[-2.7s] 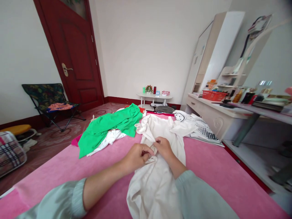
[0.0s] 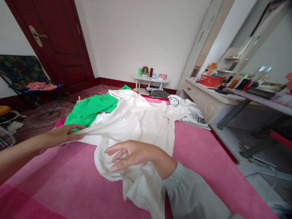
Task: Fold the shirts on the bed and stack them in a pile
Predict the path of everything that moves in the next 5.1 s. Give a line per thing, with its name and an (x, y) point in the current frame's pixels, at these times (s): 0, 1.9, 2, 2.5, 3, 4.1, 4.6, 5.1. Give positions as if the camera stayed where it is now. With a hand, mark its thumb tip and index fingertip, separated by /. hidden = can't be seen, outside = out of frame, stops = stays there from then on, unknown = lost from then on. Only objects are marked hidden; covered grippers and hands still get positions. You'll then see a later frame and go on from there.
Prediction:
cream white T-shirt: (137, 135) hidden (144, 144) (146, 135) (146, 136) (142, 134) stops
left hand: (84, 134)/(86, 131) (119, 160)/(126, 152) (147, 137)/(150, 128) unknown

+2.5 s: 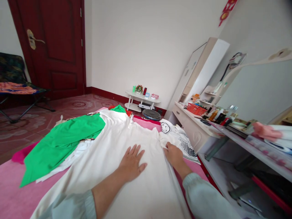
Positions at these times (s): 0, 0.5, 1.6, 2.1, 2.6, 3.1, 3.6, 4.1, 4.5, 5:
cream white T-shirt: (135, 167) (134, 169) (131, 166) (131, 166) (132, 167) (134, 162) (135, 162) (134, 164) (135, 167) (127, 184)
right hand: (166, 148)/(168, 147) (188, 143)/(192, 144) (160, 137)/(158, 133) (146, 139)/(150, 133) (144, 142)/(146, 136) (143, 142)/(146, 136) (144, 142)/(146, 137) (144, 142)/(146, 136) (143, 143)/(146, 137) (142, 161)/(147, 151)

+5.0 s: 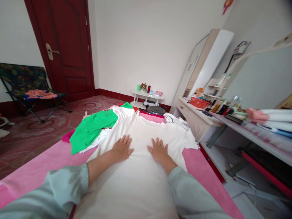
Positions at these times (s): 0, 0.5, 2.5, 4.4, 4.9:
cream white T-shirt: (139, 159) (144, 160) (140, 148) (147, 153) (152, 151)
left hand: (134, 148)/(132, 138) (124, 162)/(125, 147) (122, 107)/(122, 105) (130, 211)/(123, 209) (143, 135)/(141, 128)
right hand: (149, 144)/(154, 138) (172, 169)/(177, 158) (145, 141)/(147, 135) (154, 126)/(154, 126) (155, 130)/(154, 130)

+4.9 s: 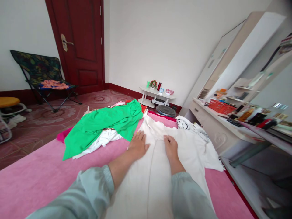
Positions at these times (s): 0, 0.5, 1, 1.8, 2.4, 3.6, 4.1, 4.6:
cream white T-shirt: (160, 164) (158, 160) (159, 160) (159, 158) (161, 161) (154, 158) (162, 161) (162, 160)
right hand: (165, 137)/(163, 136) (163, 126)/(166, 125) (170, 130)/(172, 126) (168, 126)/(171, 126) (173, 131)/(174, 128) (144, 125)/(146, 120) (168, 141)/(165, 136) (173, 134)/(174, 130)

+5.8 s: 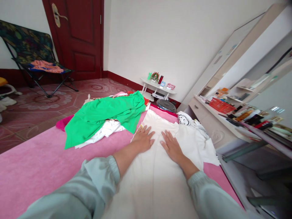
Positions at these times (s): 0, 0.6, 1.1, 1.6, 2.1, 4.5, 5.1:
cream white T-shirt: (161, 159) (164, 174) (173, 188) (174, 191) (175, 187) (167, 163) (163, 177)
left hand: (154, 140)/(155, 132) (141, 165)/(145, 149) outside/(124, 191) outside outside (158, 140)/(157, 131) (159, 139)/(157, 129)
right hand: (162, 140)/(163, 131) (165, 171)/(165, 156) outside outside outside unknown

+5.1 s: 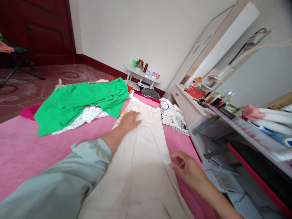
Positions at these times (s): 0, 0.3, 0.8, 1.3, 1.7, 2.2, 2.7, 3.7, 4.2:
cream white T-shirt: (144, 149) (143, 151) (143, 146) (138, 138) (138, 136) (138, 135) (139, 136) (138, 136) (135, 135)
left hand: (141, 121)/(140, 113) (141, 126)/(141, 120) (140, 108)/(143, 107) (133, 108)/(135, 113) (140, 122)/(143, 124) (139, 120)/(144, 121) (137, 115)/(139, 116) (133, 115)/(136, 114) (133, 115)/(130, 109)
right hand: (172, 164)/(172, 160) (180, 198)/(183, 202) (162, 191)/(171, 192) (135, 178)/(135, 179) (149, 107)/(149, 105) (141, 106)/(140, 106) (158, 109)/(157, 107) (148, 108)/(145, 106) (131, 107)/(131, 102)

